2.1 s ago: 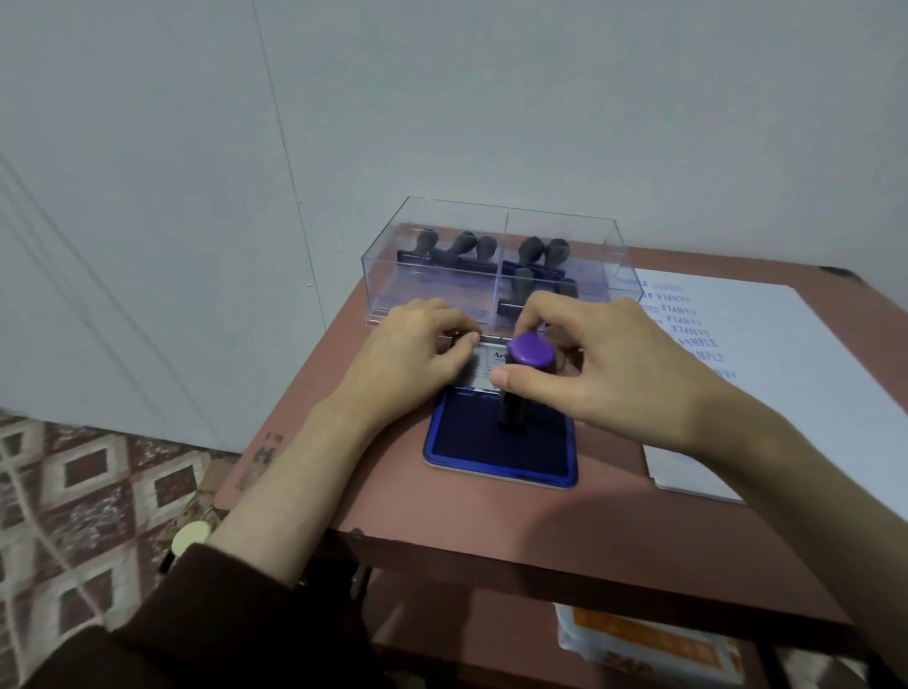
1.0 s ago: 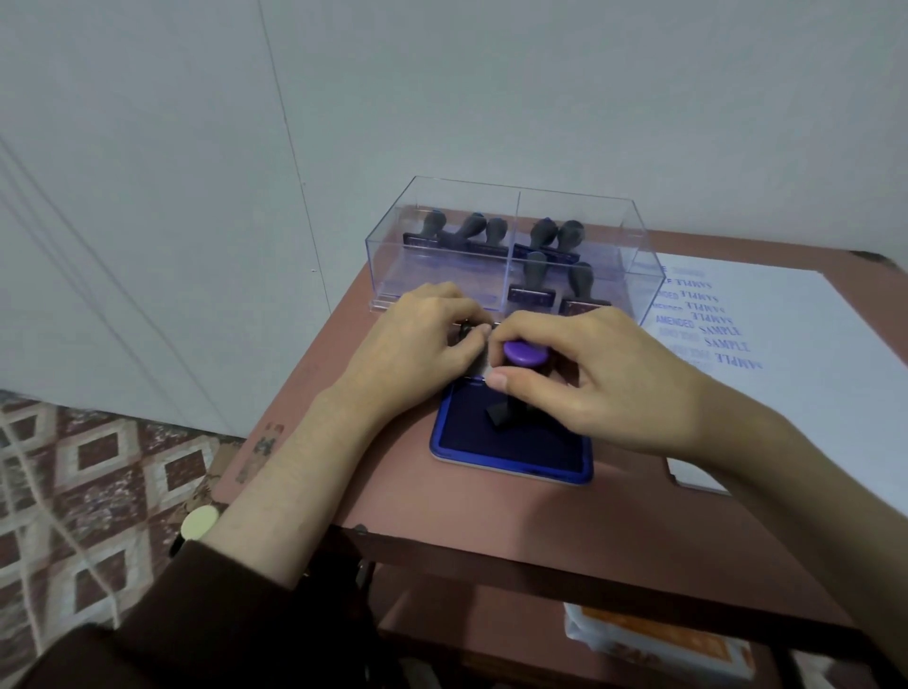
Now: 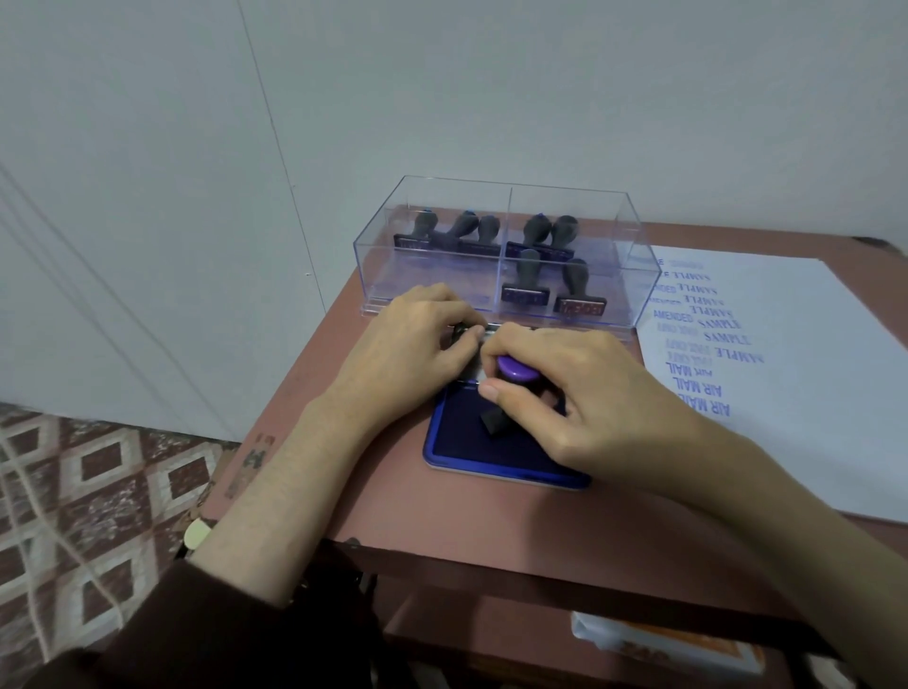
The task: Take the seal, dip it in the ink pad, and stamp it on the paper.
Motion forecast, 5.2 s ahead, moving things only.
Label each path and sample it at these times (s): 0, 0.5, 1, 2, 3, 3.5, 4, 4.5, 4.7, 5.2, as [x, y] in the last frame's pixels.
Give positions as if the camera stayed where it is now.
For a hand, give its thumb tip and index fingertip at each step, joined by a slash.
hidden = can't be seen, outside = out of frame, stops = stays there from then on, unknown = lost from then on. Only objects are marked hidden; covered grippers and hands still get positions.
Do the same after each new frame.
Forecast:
purple-topped rubber stamp: [509, 393] [595, 339] [794, 318] [764, 337] [787, 329] [659, 327] [530, 389] [518, 393] stops
Artline ink pad case: [504, 418] [510, 412] [516, 400] [516, 400] [516, 400] [516, 400] [503, 414] stops
left hand: [481, 332]/[485, 333] [522, 322]/[519, 317] [724, 405]/[703, 359] [726, 420]/[698, 371] [715, 418]/[699, 370] [552, 325]/[552, 321] [470, 335]/[480, 328] [469, 337]/[478, 333] stops
right hand: [481, 383]/[500, 388] [563, 321]/[565, 314] [761, 293]/[782, 304] [735, 318]/[756, 325] [764, 293]/[777, 311] [639, 299]/[647, 307] [494, 387]/[513, 379] [480, 394]/[503, 385] [480, 390]/[501, 383] [488, 402]/[508, 393]

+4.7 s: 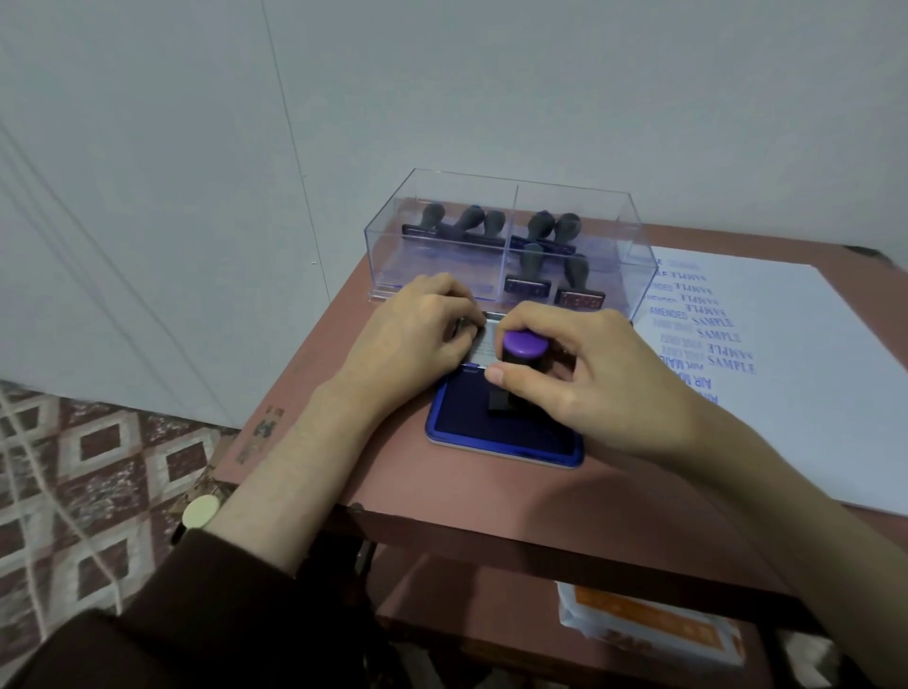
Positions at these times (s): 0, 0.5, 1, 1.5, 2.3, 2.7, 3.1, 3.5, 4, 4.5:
purple-topped rubber stamp: [518, 369] [518, 375] [520, 378] [611, 335] [776, 342] [756, 350] [752, 346] [752, 347] [753, 347] [766, 338]
Artline ink pad case: [501, 399] [501, 400] [501, 400] [509, 395] [518, 378] stops
left hand: [472, 325]/[480, 324] [474, 326]/[481, 323] [473, 325]/[478, 322] [501, 317]/[503, 312] [725, 425]/[707, 348] stops
right hand: [482, 369]/[502, 363] [490, 380]/[508, 371] [492, 385]/[510, 375] [605, 309]/[611, 312] [766, 322]/[786, 324] [741, 331]/[764, 333] [740, 332]/[756, 332] [738, 330]/[754, 332] [740, 333]/[756, 333] [745, 316]/[763, 320]

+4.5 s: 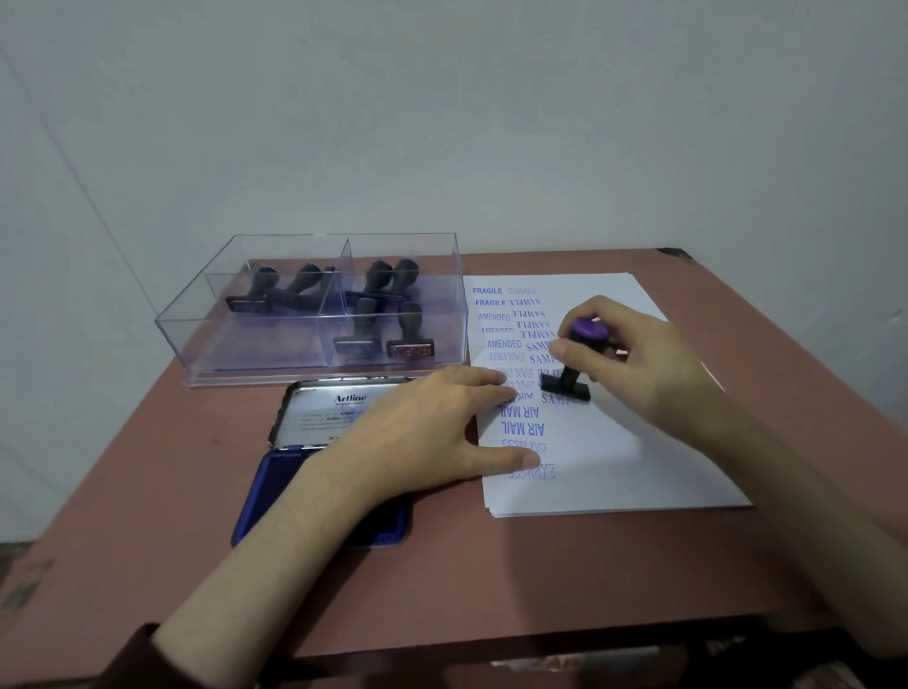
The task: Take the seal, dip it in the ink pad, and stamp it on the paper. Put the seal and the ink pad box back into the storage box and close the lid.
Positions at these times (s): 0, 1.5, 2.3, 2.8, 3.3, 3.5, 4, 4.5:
purple-topped rubber stamp: [576, 359] [434, 276] stops
left hand: [541, 454]/[528, 379] [372, 324]/[380, 315] [370, 323]/[380, 310] [255, 377]/[265, 385] [278, 394]/[296, 382] [271, 380]/[278, 359] [262, 459]/[297, 436] [324, 497]/[340, 418]
right hand: [548, 346]/[564, 347] [414, 272]/[432, 248] [426, 253]/[424, 249] [408, 347]/[404, 361] [401, 396]/[402, 375] [407, 375]/[406, 351] [403, 461]/[364, 436] [377, 483]/[369, 459]

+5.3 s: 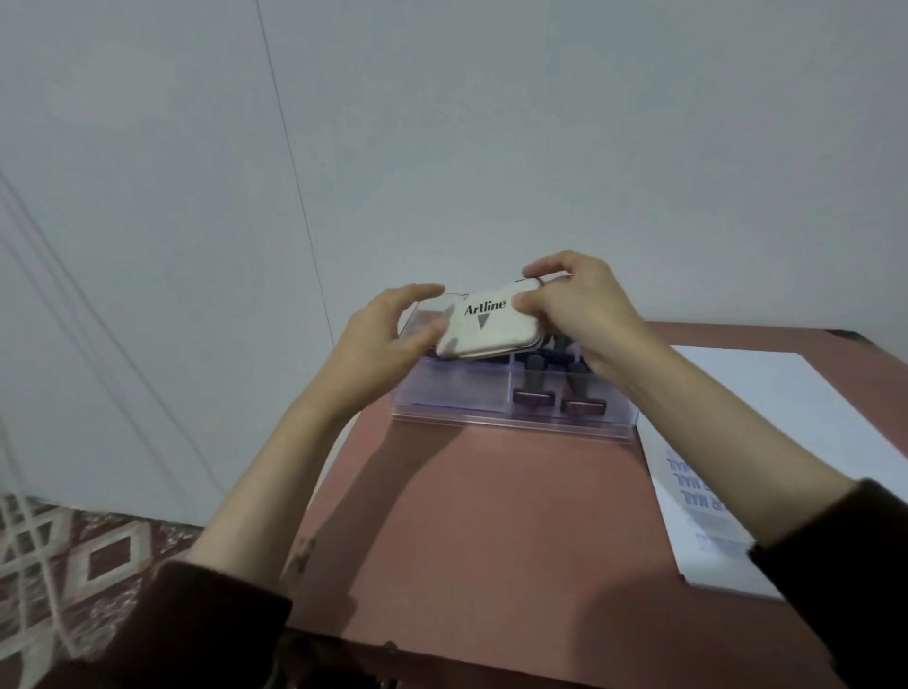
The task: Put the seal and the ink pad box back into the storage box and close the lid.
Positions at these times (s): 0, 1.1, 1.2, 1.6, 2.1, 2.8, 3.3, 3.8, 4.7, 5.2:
Artline ink pad case: [491, 321] [451, 372] [452, 373] [453, 382] [439, 389] stops
clear plastic storage box: [514, 367] [514, 367] [514, 367] [514, 367] [513, 363] [568, 315] [611, 325] [629, 328] [586, 366] [507, 366]
clear plastic box lid: [514, 398] [514, 398] [514, 398] [514, 398] [514, 398] [514, 398] [515, 386] [518, 370] [470, 148] [537, 193]
left hand: [448, 322]/[446, 283] [418, 342]/[442, 340] [416, 342]/[443, 341] [416, 345]/[443, 341] [414, 343]/[426, 347] [423, 308]/[442, 325] [406, 365]/[406, 381] [418, 341]/[413, 327] [389, 96]/[383, 52] [439, 135]/[427, 94]
right hand: [516, 301]/[517, 275] [474, 347]/[477, 355] [467, 341]/[475, 351] [455, 343]/[463, 355] [611, 324]/[637, 341] [678, 312]/[667, 323] [723, 326]/[712, 332] [738, 333]/[723, 334] [697, 358]/[688, 363] [607, 356]/[607, 366]

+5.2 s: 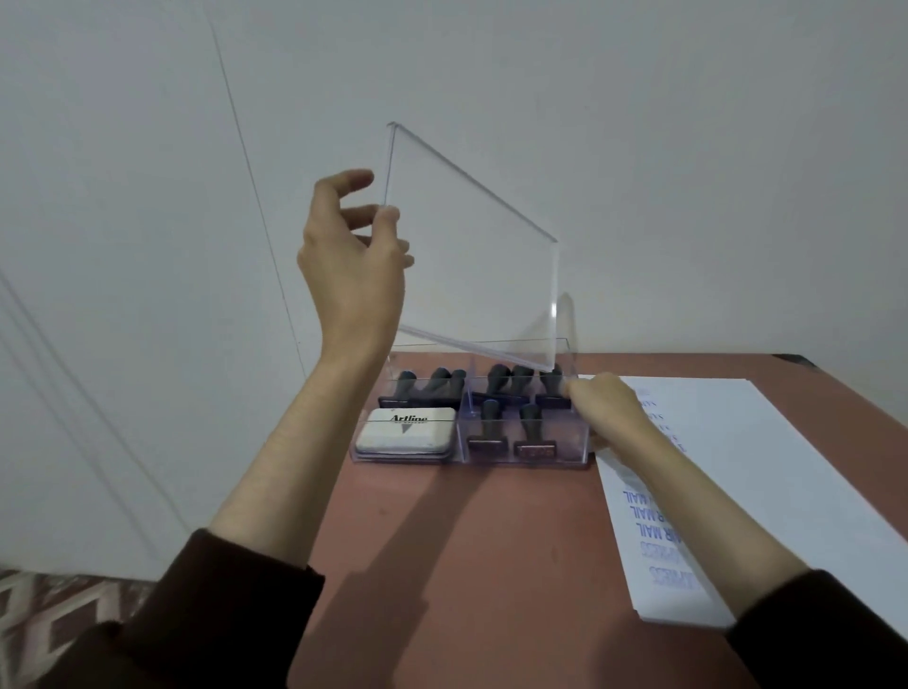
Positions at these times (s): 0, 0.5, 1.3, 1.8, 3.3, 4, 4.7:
clear plastic storage box: [471, 406] [469, 411] [468, 413] [468, 413] [467, 416] [473, 380] [481, 371]
clear plastic box lid: [470, 259] [464, 290] [481, 291] [469, 364] [469, 380] [474, 350] [482, 344]
left hand: [383, 206]/[370, 172] [361, 261]/[347, 231] [339, 293]/[365, 286] [350, 364]/[354, 331] [365, 382]/[380, 372] [385, 348]/[387, 347] [412, 299]/[404, 279]
right hand: [566, 393]/[567, 401] [567, 398]/[570, 409] [603, 309]/[588, 294] [577, 381]/[571, 326] [571, 402]/[549, 364] [565, 365]/[545, 347] [601, 331]/[609, 327]

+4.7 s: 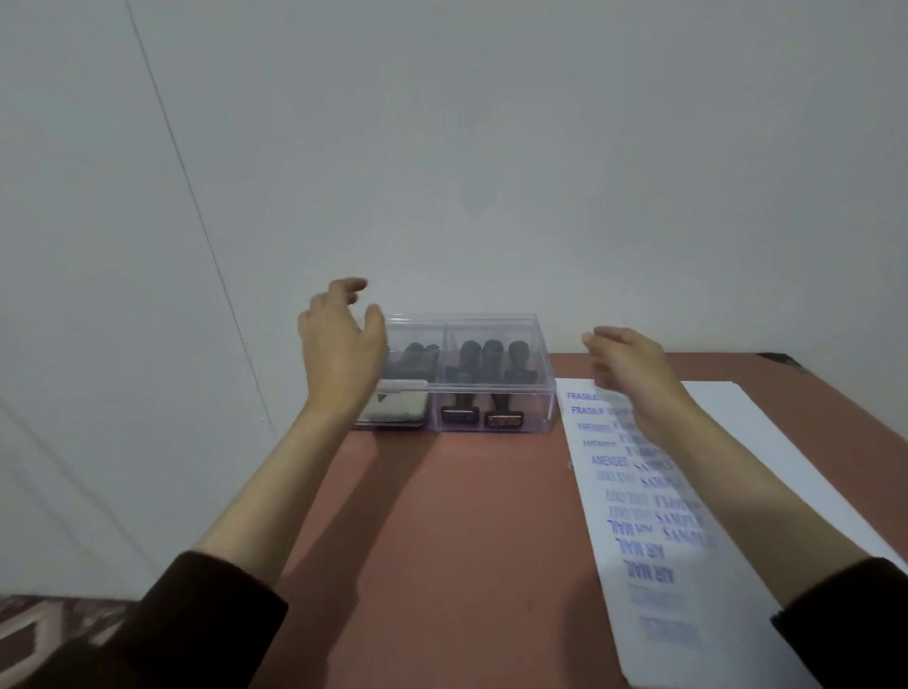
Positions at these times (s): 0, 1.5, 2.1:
stack of white stamped paper: [705, 504] [671, 447] [678, 448]
left hand: [367, 299]/[357, 275] [607, 448]/[599, 451] [637, 449]/[605, 473]
right hand: [583, 334]/[591, 327] [747, 415]/[741, 380] [741, 408]/[739, 376]

